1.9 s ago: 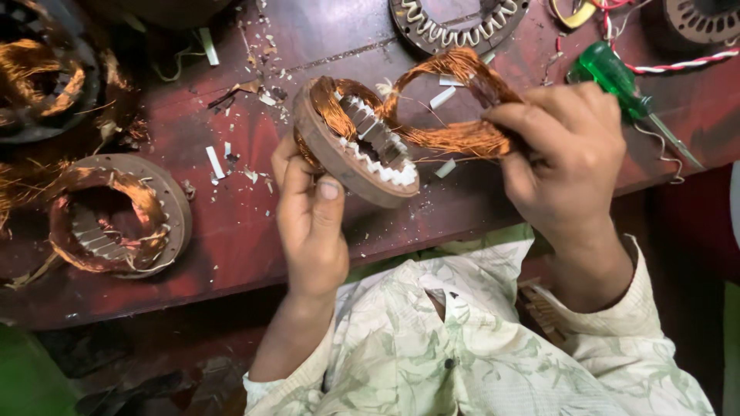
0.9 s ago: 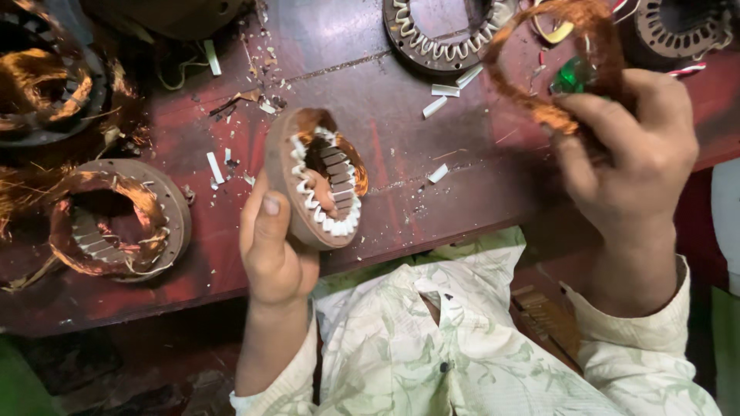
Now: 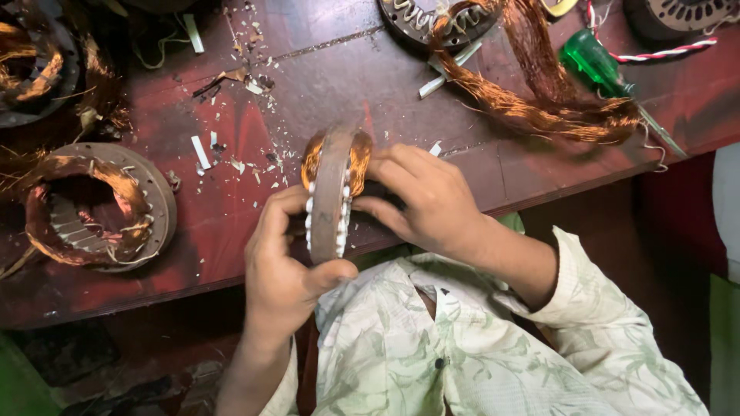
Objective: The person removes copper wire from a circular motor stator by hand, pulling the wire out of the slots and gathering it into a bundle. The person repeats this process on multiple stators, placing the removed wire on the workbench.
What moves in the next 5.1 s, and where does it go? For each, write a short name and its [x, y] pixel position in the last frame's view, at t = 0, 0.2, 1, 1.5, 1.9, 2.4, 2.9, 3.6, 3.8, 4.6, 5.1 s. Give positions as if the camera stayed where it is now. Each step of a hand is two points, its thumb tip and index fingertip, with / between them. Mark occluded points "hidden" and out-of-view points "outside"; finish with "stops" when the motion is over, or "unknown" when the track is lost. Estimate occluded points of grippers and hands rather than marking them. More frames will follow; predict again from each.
stator ring with white slot liners and partial copper winding: [332, 194] [334, 193] [350, 181] [357, 189] [357, 186] [347, 181] [340, 169] [334, 154] [326, 156] [340, 166] [322, 163]
left hand: [355, 275]/[314, 199] [362, 277]/[312, 201] [380, 248]/[334, 203] [395, 257]/[345, 201] [398, 253]/[350, 201] [393, 240]/[344, 183] [361, 235]/[319, 206] [350, 206]/[314, 172] [341, 201]/[316, 150] [374, 211]/[344, 168] [327, 191]/[330, 171]
right hand: [360, 206]/[365, 171] [361, 205]/[366, 170] [381, 199]/[380, 184] [396, 206]/[399, 188] [386, 198]/[388, 179] [411, 157]/[419, 130] [371, 185]/[380, 159] [374, 190]/[370, 164] [373, 162]/[380, 138] [377, 136]/[376, 126] [368, 139]/[373, 101]

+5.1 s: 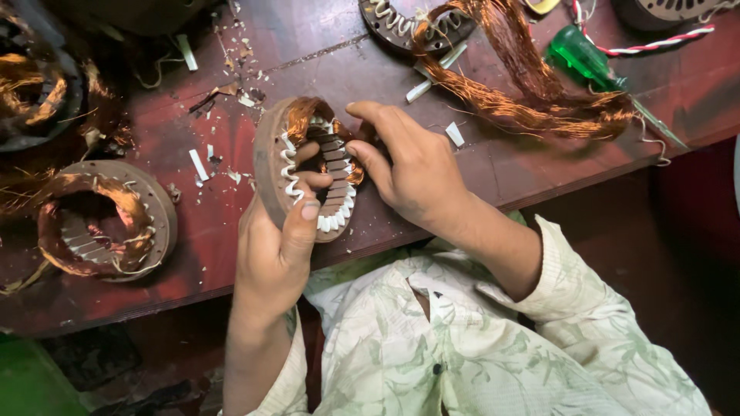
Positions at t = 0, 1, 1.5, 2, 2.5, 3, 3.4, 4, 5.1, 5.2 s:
stator ring with white slot liners and partial copper winding: [306, 169] [318, 158] [319, 155] [333, 159] [339, 163] [341, 159] [333, 167] [322, 172] [311, 162] [309, 162]
left hand: [310, 195]/[317, 176] [348, 194]/[315, 149] [338, 188]/[333, 169] [348, 186]/[334, 155] [358, 190]/[341, 160] [363, 185]/[340, 153] [343, 202]/[338, 167] [334, 200]/[327, 153] [325, 188]/[317, 152] [322, 189]/[314, 150]
right hand: [352, 144]/[354, 107] [355, 145]/[351, 101] [359, 145]/[355, 101] [366, 151]/[371, 129] [369, 158]/[373, 133] [364, 160]/[378, 142] [362, 149]/[358, 104] [352, 144]/[357, 115] [364, 128]/[366, 113] [347, 137]/[357, 113]

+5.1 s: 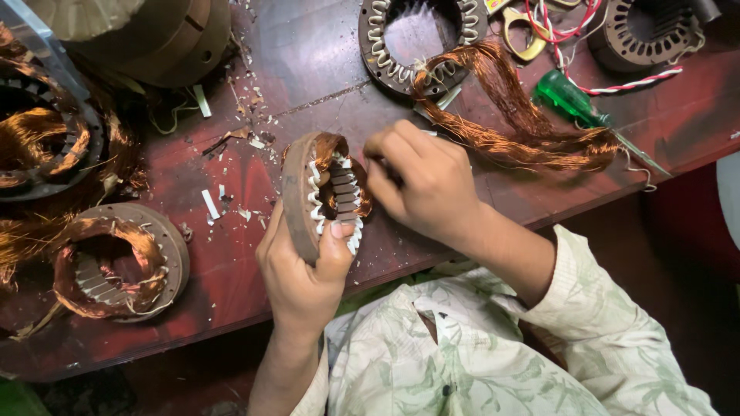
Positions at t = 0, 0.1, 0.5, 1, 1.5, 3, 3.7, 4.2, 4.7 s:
stator ring with white slot liners and partial copper winding: [321, 196] [320, 197] [320, 194] [317, 197] [318, 191] [339, 203] [355, 191] [366, 194] [362, 191]
left hand: [336, 220]/[326, 187] [332, 221]/[324, 185] [330, 219]/[323, 182] [337, 219]/[325, 188] [339, 214]/[327, 192] [373, 242]/[348, 221] [390, 221]/[367, 204] [408, 228]/[380, 215] [402, 221]/[358, 187]
right hand: [370, 163]/[372, 150] [355, 173]/[364, 150] [365, 158]/[371, 139] [345, 186]/[346, 159] [348, 201]/[334, 194] [367, 184]/[367, 171] [371, 204]/[375, 181] [381, 191]/[388, 171] [375, 184]/[392, 176]

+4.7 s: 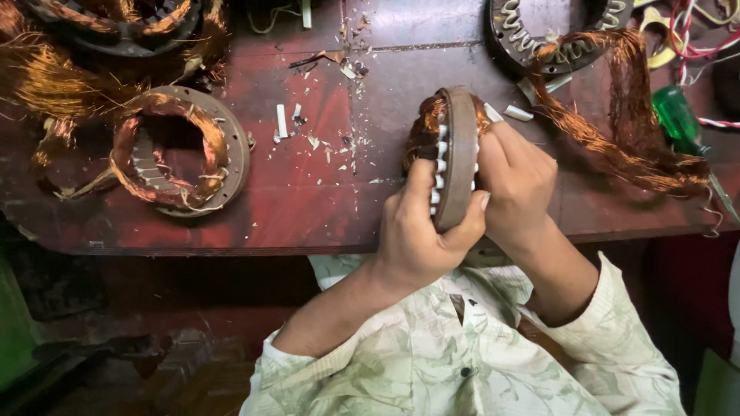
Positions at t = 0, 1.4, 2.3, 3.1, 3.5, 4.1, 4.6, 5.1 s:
stator ring with white slot liners and partial copper winding: [453, 156] [448, 141] [486, 155] [473, 165] [448, 156] [437, 164] [448, 169] [456, 170]
left hand: [483, 200]/[449, 151] [460, 197]/[452, 168] [440, 192]/[444, 168] [403, 177]/[400, 163] [440, 180]/[428, 133] [415, 189]/[406, 143] [439, 199]/[416, 150] [449, 203]/[426, 153]
right hand: [458, 154]/[479, 152] [496, 185]/[494, 135] [592, 161]/[491, 152] [450, 223]/[453, 189] [438, 226]/[435, 200] [458, 204]/[467, 197] [436, 207]/[455, 202] [441, 197]/[462, 200]

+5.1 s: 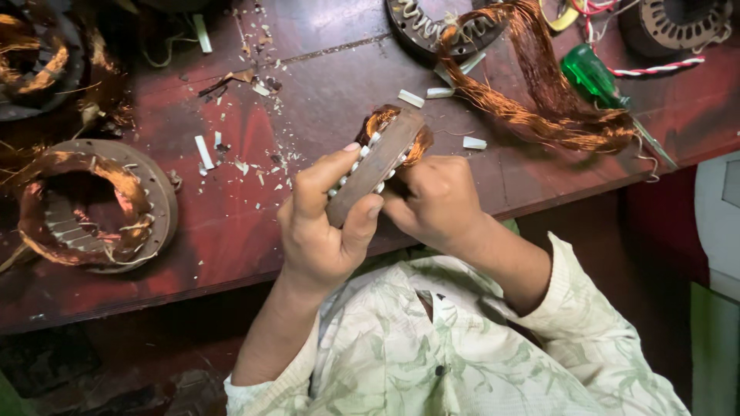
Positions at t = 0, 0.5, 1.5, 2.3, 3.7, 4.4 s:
stator ring with white slot liners and partial copper winding: [377, 165] [375, 166] [383, 169] [394, 177] stops
left hand: [377, 200]/[344, 154] [378, 198]/[343, 153] [376, 208]/[344, 165] [393, 212]/[358, 168] stops
right hand: [385, 189]/[405, 188] [387, 201]/[407, 197] [388, 193]/[390, 183] [394, 220]/[410, 210] [398, 207]/[409, 192] [388, 205]/[404, 199]

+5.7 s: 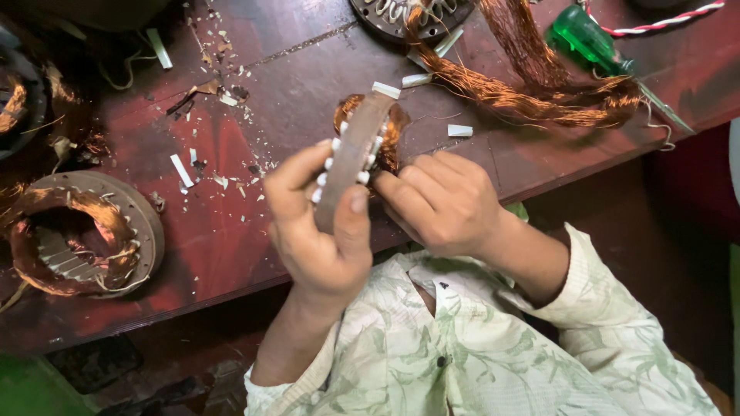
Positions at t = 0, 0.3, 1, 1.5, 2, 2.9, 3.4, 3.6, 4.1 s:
stator ring with white slot liners and partial copper winding: [356, 159] [356, 158] [415, 141] [393, 158] [354, 185] [406, 179] [396, 176] [393, 172] [384, 179]
left hand: [360, 189]/[319, 156] [370, 202]/[321, 158] [379, 186]/[377, 155] [368, 196]/[337, 164] [328, 165]/[356, 101] [354, 161]/[418, 108] [356, 157]/[398, 113] [370, 149]/[389, 107] [359, 158]/[357, 100]
right hand: [387, 198]/[385, 177] [369, 195]/[373, 173] [431, 213]/[446, 153] [398, 240]/[430, 177] [387, 262]/[389, 200] [382, 166]/[376, 102] [385, 136]/[396, 103] [380, 142]/[384, 112] [371, 176]/[379, 155]

